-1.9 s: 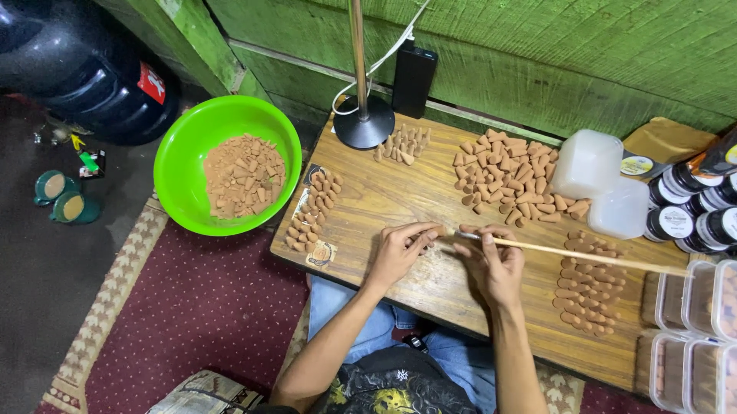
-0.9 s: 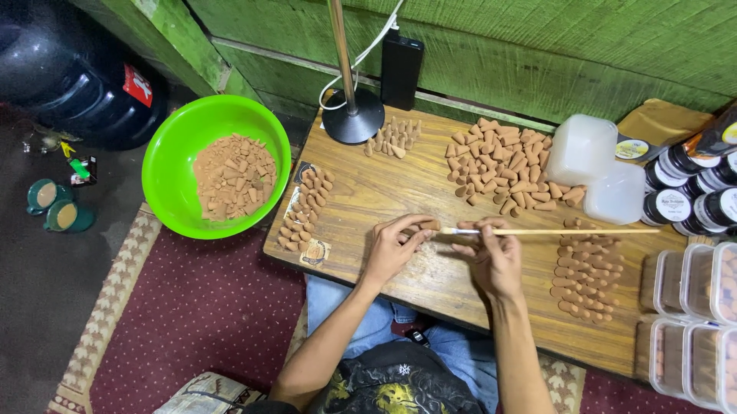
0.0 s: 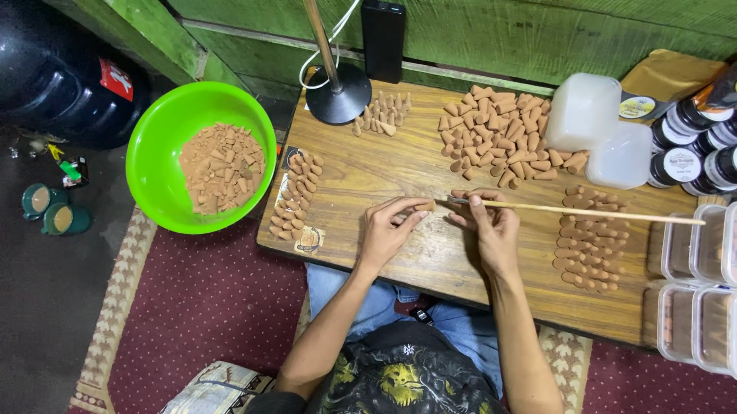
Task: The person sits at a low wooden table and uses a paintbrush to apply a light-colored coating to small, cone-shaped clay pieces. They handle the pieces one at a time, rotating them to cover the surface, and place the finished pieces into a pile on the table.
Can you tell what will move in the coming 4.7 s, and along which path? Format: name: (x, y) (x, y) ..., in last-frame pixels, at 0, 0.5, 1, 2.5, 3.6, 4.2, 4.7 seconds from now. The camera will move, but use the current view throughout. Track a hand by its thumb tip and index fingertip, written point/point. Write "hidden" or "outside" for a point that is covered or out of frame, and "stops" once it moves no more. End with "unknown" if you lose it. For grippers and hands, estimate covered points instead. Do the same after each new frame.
long wooden paintbrush: (569, 212) (566, 210) (568, 238) (571, 226) (552, 201) (559, 217) (558, 234)
left hand: (423, 212)/(427, 201) (420, 210)/(423, 201) (425, 213)/(424, 206) (422, 212)/(413, 211) (419, 206)/(423, 206) (423, 210)/(418, 197) (422, 213)/(424, 195)
right hand: (475, 197)/(470, 195) (476, 200)/(471, 198) (462, 206)/(460, 204) (461, 205)/(460, 204) (472, 198)/(468, 197) (471, 202)/(468, 203) (458, 216)/(460, 211)

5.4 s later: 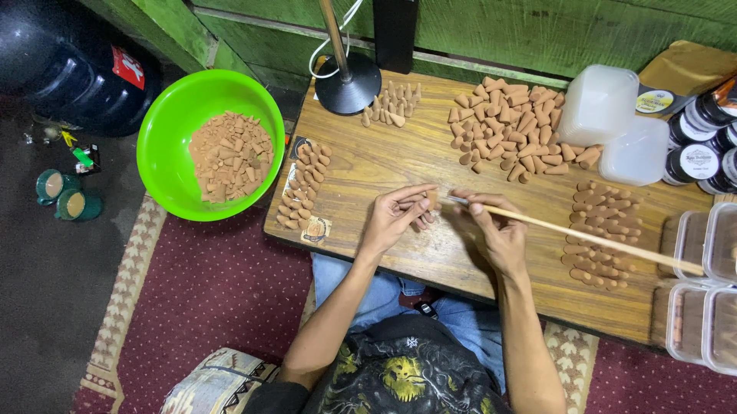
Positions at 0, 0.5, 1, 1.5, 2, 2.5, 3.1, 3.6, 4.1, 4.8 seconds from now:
long wooden paintbrush: (569, 232) (559, 199) (566, 207) (569, 221) (570, 226) (565, 209) (568, 225) (558, 229) (557, 228) (564, 219)
left hand: (427, 204)/(432, 186) (426, 202)/(432, 186) (427, 206)/(431, 188) (426, 204)/(432, 187) (425, 206)/(431, 187) (425, 202)/(429, 183) (432, 213)/(425, 186) (434, 217)/(424, 197) (437, 220)/(423, 197) (432, 214)/(422, 197)
right hand: (467, 203)/(466, 199) (467, 211)/(465, 204) (461, 209)/(461, 198) (481, 200)/(478, 188) (472, 206)/(470, 197) (462, 211)/(460, 203) (477, 201)/(475, 186) (457, 210)/(458, 204) (458, 217)/(458, 211) (453, 214)/(465, 210)

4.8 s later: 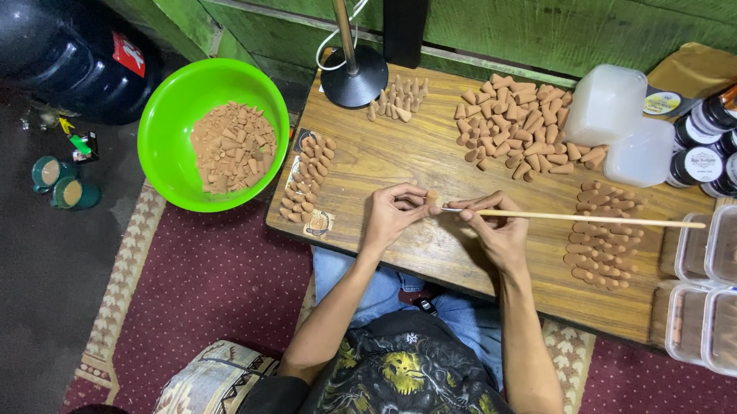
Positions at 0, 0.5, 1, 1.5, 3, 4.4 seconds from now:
long wooden paintbrush: (569, 217) (582, 232) (582, 236) (579, 218) (545, 195) (570, 198)
left hand: (436, 210)/(426, 193) (438, 210)/(428, 193) (434, 203)/(432, 192) (436, 204)/(435, 196) (431, 205)/(437, 203) (438, 204)/(435, 190)
right hand: (458, 210)/(469, 207) (482, 192)/(490, 195) (460, 186)/(471, 193) (460, 195)/(468, 200) (475, 197)/(480, 199) (491, 188)/(496, 191)

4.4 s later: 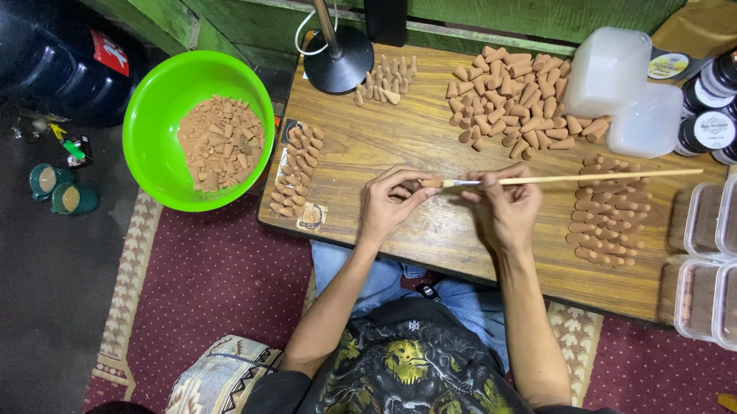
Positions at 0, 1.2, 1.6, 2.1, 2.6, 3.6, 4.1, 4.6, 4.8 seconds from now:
long wooden paintbrush: (571, 178) (572, 174) (581, 181) (584, 189) (579, 183) (582, 179) (581, 184) (580, 182) (585, 188)
left hand: (433, 192)/(429, 177) (425, 188)/(424, 154) (432, 191)/(424, 152) (433, 195)/(429, 174) (426, 192)/(424, 173) (429, 189)/(426, 161) (429, 191)/(423, 173) stops
right hand: (487, 173)/(493, 175) (475, 169)/(481, 170) (471, 175)/(483, 176) (464, 180)/(480, 180) (452, 184)/(465, 184) (469, 171)/(477, 173) (465, 173)/(477, 175) (492, 169)/(498, 173) (509, 159)/(513, 166)

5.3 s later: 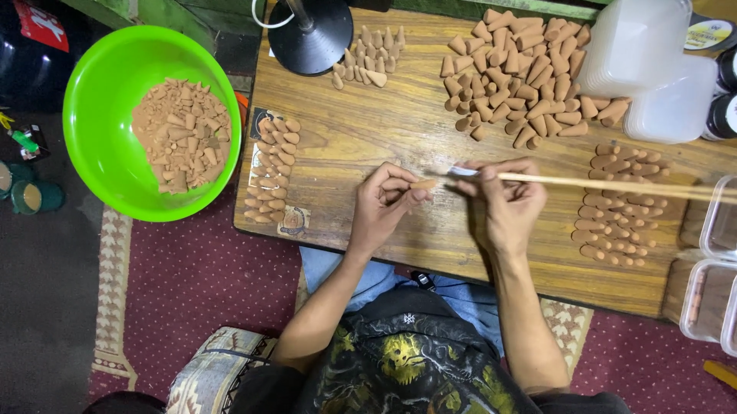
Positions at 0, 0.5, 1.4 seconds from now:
left hand: (424, 190)/(415, 180) (430, 193)/(417, 171) (429, 197)/(414, 162)

